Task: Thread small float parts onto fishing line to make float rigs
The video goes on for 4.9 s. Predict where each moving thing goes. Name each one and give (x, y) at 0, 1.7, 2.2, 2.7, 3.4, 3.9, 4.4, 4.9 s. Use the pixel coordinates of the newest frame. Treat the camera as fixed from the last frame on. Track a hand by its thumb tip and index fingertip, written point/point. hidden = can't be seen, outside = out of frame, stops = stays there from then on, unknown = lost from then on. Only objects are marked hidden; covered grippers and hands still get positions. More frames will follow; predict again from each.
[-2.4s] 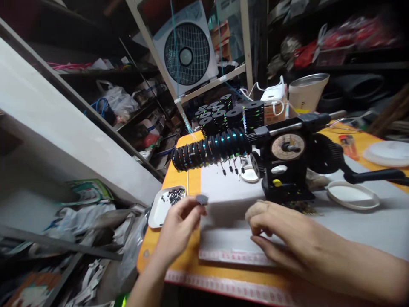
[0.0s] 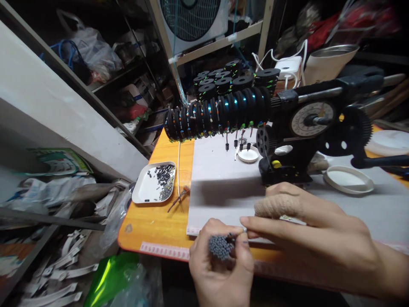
gray float stopper bundle: (220, 247) hidden hidden (137, 206) (142, 208) (146, 201) (145, 193) (184, 239)
right hand: (255, 247)/(249, 224) (264, 290)/(240, 277) (271, 249)/(263, 241) unknown

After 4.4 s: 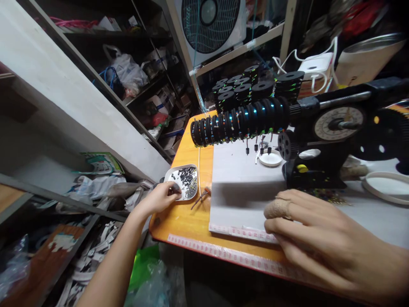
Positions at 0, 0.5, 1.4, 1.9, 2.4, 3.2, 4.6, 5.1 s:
gray float stopper bundle: (171, 191) (210, 229) (233, 245) (230, 249) (224, 238) (232, 239) (240, 265) (231, 238)
small black float seat: hidden hidden (262, 247) (265, 243) (257, 242) (270, 242) (293, 244) hidden
left hand: (180, 194)/(179, 194) (236, 233)/(234, 231) (268, 250)/(258, 247) (266, 243)/(257, 246) (252, 241)/(249, 238) (264, 242)/(262, 240) (291, 244)/(283, 255) (261, 223)/(262, 231)
right hand: (285, 233)/(269, 239) (283, 237)/(273, 248) (284, 249)/(304, 269) (278, 237)/(289, 255) (279, 248)/(292, 268) (285, 250)/(301, 271) (306, 251)/(293, 254) (287, 230)/(278, 227)

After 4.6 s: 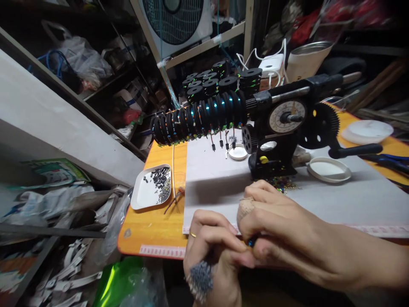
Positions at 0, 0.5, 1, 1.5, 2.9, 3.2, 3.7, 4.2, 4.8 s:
gray float stopper bundle: (200, 279) (197, 244) (206, 270) (182, 277) (203, 233) (203, 231) (193, 235) (158, 248) (208, 290)
left hand: (248, 244)/(243, 254) (225, 222)/(228, 229) (243, 237)/(253, 245) (223, 226)/(220, 219) (212, 226)/(218, 233) (212, 224)/(218, 236) (210, 227)/(214, 232) (178, 232)/(187, 244) (226, 283)/(239, 289)
right hand: (260, 251)/(252, 251) (248, 225)/(240, 224) (257, 140)/(238, 139) (243, 240)/(237, 245) (239, 217)/(235, 226) (239, 219)/(234, 228) (244, 219)/(237, 228) (254, 223)/(239, 223) (258, 261)/(271, 274)

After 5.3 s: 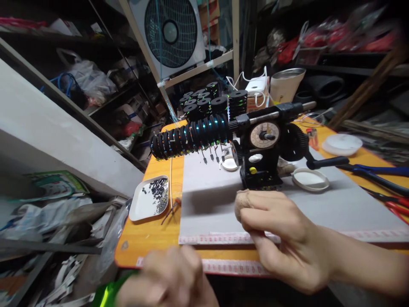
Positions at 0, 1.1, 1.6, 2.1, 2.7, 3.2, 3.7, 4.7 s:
gray float stopper bundle: hidden outside (141, 299) (150, 297) (172, 254) (241, 300) (250, 265) (257, 256)
gray float stopper bundle: hidden hidden hidden hidden (258, 224) (304, 258) (286, 274) hidden
thin blue fishing line: hidden (222, 212) (185, 215) (195, 207) hidden hidden hidden hidden
right hand: (256, 237)/(276, 247) (228, 175)/(213, 179) (223, 196)/(218, 190) (208, 185)/(203, 174) (299, 228)/(282, 219) (339, 253)/(315, 245) (359, 279)/(343, 273) unknown

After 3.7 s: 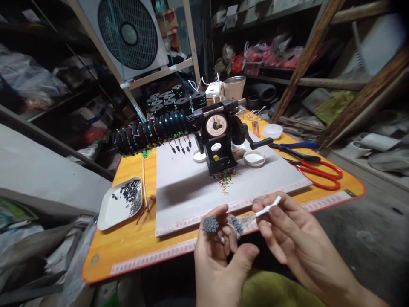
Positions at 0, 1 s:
gray float stopper bundle: (210, 225) (214, 216)
left hand: (255, 238)/(224, 209) (252, 225)/(229, 206)

